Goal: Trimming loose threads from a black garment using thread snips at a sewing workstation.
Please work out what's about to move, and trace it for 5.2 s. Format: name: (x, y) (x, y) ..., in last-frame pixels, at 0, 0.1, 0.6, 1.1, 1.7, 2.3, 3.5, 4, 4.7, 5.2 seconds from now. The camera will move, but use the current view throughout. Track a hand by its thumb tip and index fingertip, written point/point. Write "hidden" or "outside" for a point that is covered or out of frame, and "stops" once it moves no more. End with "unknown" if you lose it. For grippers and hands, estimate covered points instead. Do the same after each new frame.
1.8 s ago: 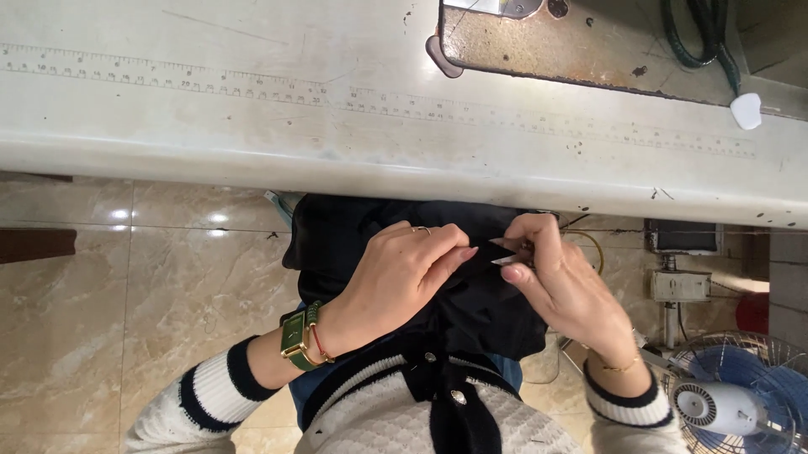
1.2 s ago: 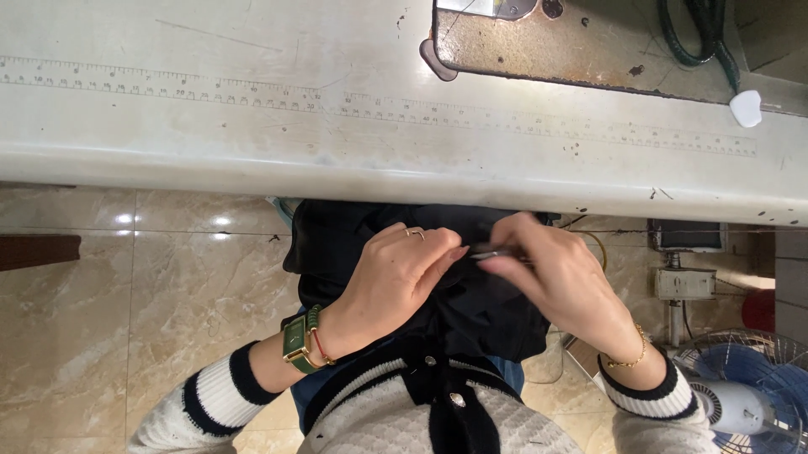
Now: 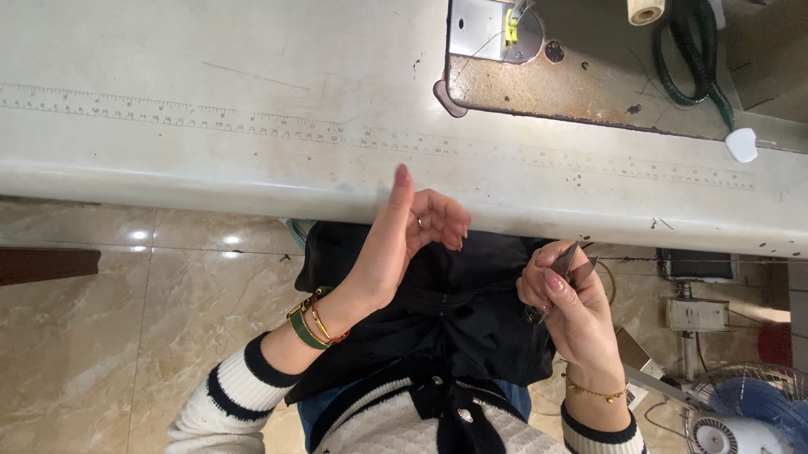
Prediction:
black garment: (432, 309) (432, 309) (432, 309) (432, 309) (448, 302) (461, 301) (472, 299) stops
metal thread snips: (564, 271) (565, 270) (566, 272) (567, 272) (537, 293) (544, 295) (507, 291) (512, 286) (544, 297) (553, 299)
left hand: (404, 179)/(466, 225) (425, 182)/(469, 211) (455, 204)/(459, 178) (449, 203)/(433, 154) (502, 302)/(502, 246) (474, 268)/(477, 263) (478, 260)/(487, 248) (482, 263)/(488, 249) (476, 259)/(484, 243) (489, 256)/(497, 240)
right hand: (550, 273)/(542, 263) (549, 274)/(540, 263) (549, 273)/(541, 262) (551, 276)/(542, 264) (509, 284)/(508, 282) (515, 270)/(515, 259) (489, 302)/(510, 272) (495, 294)/(516, 264) (516, 269)/(523, 279) (526, 271)/(531, 285)

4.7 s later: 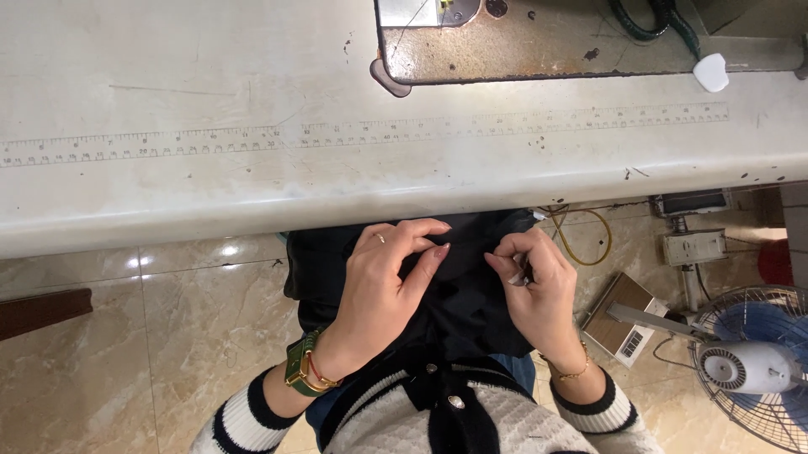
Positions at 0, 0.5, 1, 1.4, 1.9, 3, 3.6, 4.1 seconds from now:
black garment: (432, 296) (437, 296) (402, 284) (444, 293) (444, 293) (435, 302) (422, 300) (433, 290)
metal thread snips: (523, 271) (532, 272) (536, 286) (511, 258) (487, 249) (518, 291) (521, 293) (536, 250)
left hand: (442, 247)/(447, 230) (455, 242)/(459, 225) (495, 259)/(493, 263) (470, 230)/(463, 238) (470, 232)/(460, 241) (467, 239)/(476, 238) (485, 257)/(485, 258) (449, 261)/(441, 254)
right hand: (490, 246)/(498, 257) (501, 247)/(508, 261) (508, 269)/(518, 276) (490, 265)/(506, 242) (469, 254)/(487, 246) (481, 295)/(502, 221) (486, 306)/(479, 225) (512, 239)/(517, 222)

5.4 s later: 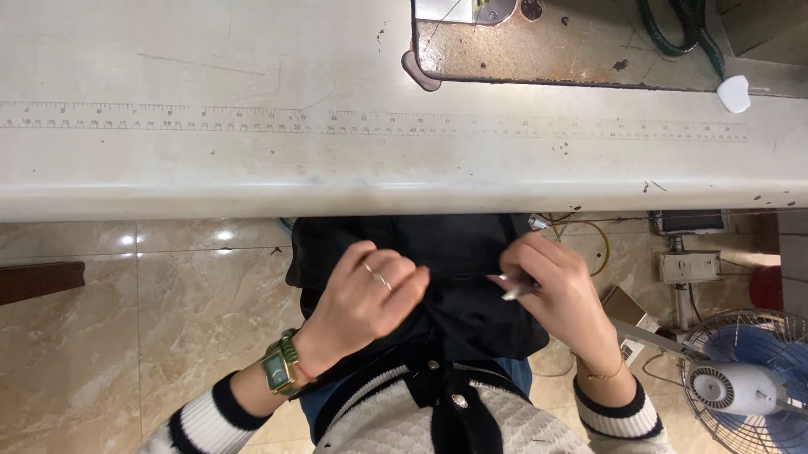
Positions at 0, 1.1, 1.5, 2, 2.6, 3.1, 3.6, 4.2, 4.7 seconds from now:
black garment: (432, 295) (440, 292) (440, 296) (441, 291) (452, 289) (446, 287) (452, 288) stops
metal thread snips: (515, 286) (491, 257) (485, 301) (538, 276) (505, 267) (520, 280) (523, 279) (522, 274) (506, 276)
left hand: (428, 269)/(427, 275) (430, 270)/(424, 290) (428, 267)/(422, 293) (435, 267)/(428, 286) (441, 263)/(437, 282) (455, 247)/(449, 255) (468, 253)/(474, 252) (466, 248)/(472, 265) (472, 248)/(474, 266)
right hand: (494, 272)/(505, 274) (479, 267)/(495, 235) (461, 267)/(459, 252) (508, 251)/(504, 244) (487, 284)/(509, 259) (477, 284)/(509, 241) (489, 265)/(499, 235) (512, 278)/(533, 251) (492, 287)/(504, 260)

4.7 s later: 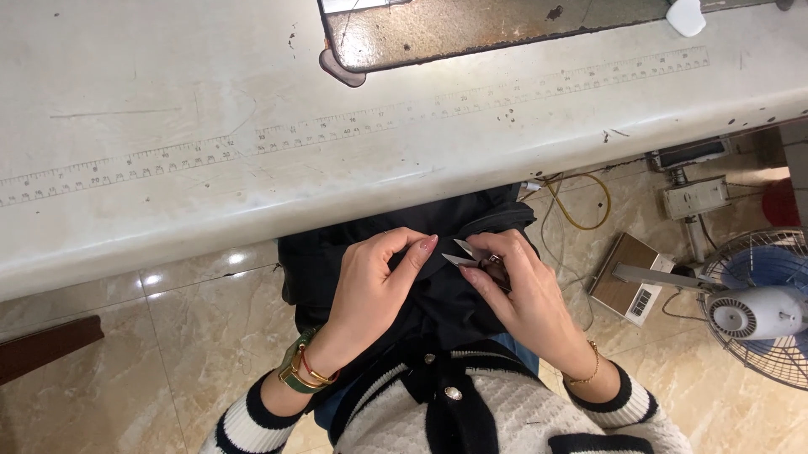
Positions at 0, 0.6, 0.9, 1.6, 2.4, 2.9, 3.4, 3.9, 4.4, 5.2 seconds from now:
black garment: (419, 284) (422, 283) (421, 283) (417, 277) (418, 277) (409, 291) (412, 284) (399, 287) (397, 290) (399, 295)
metal thread snips: (477, 259) (499, 274) (495, 267) (543, 252) (479, 245) (580, 242) (579, 255) (515, 265) (487, 245) (440, 265)
left hand: (428, 241)/(437, 257) (430, 242)/(441, 254) (429, 243)/(441, 253) (421, 229)/(428, 245) (422, 229)/(430, 247) (284, 327)/(278, 331) (380, 316)/(365, 289) (358, 288)/(371, 300) (389, 271)/(388, 288) (384, 270)/(393, 283)
right hand: (466, 273)/(473, 242) (458, 260)/(462, 245) (463, 243)/(462, 245) (523, 231)/(523, 239) (476, 248)/(484, 238) (568, 228)/(560, 220) (551, 266)/(556, 239) (491, 266)/(496, 259) (472, 263)/(492, 228) (431, 285)/(428, 250)

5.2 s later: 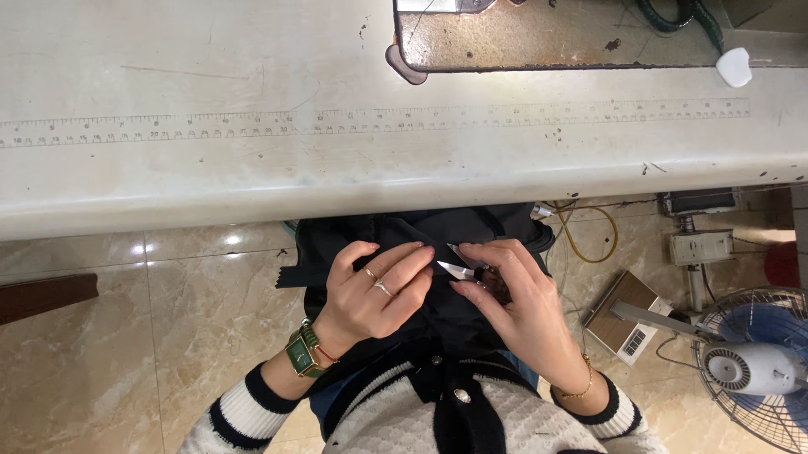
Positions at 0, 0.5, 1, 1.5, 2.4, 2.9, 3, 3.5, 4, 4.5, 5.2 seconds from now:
black garment: (432, 290) (438, 289) (437, 286) (439, 286) (443, 285) (441, 283) (439, 282) (442, 283) (445, 283) (446, 289) (449, 290)
metal thread snips: (471, 269) (479, 266) (479, 262) (486, 304) (506, 288) (501, 286) (541, 257) (501, 270) (519, 267) (520, 256) (507, 259)
left hand: (421, 264)/(426, 278) (433, 258)/(430, 271) (429, 262)/(436, 269) (439, 261)/(434, 276) (442, 256)/(436, 271) (440, 257)/(436, 271) (432, 256)/(435, 266) (438, 258)/(435, 272) (445, 259)/(437, 275) (473, 254)/(465, 264) (473, 249)/(460, 260)
right hand: (460, 286)/(462, 252) (463, 283)/(472, 247) (463, 278)/(473, 242) (461, 263)/(455, 254) (472, 247)/(464, 242) (479, 244)/(471, 237) (513, 234)/(507, 229) (461, 253)/(456, 236) (492, 239)/(496, 249) (494, 280)/(517, 240) (478, 266)/(488, 252)

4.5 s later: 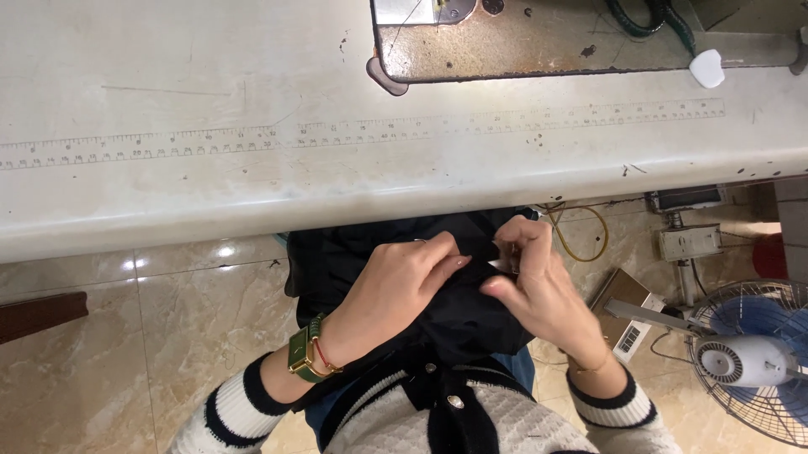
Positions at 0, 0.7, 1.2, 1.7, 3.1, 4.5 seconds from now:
metal thread snips: (509, 260) (496, 263) (505, 284) (546, 278) (484, 273) (504, 277)
left hand: (461, 260)/(454, 270) (462, 255)/(449, 266) (421, 279)/(444, 278) (440, 266)/(441, 263) (446, 251)/(453, 254) (454, 256)/(457, 247)
right hand: (484, 284)/(506, 244) (468, 271)/(477, 257) (496, 273)/(497, 249) (525, 261)/(515, 264) (469, 287)/(479, 256) (475, 262)/(474, 270)

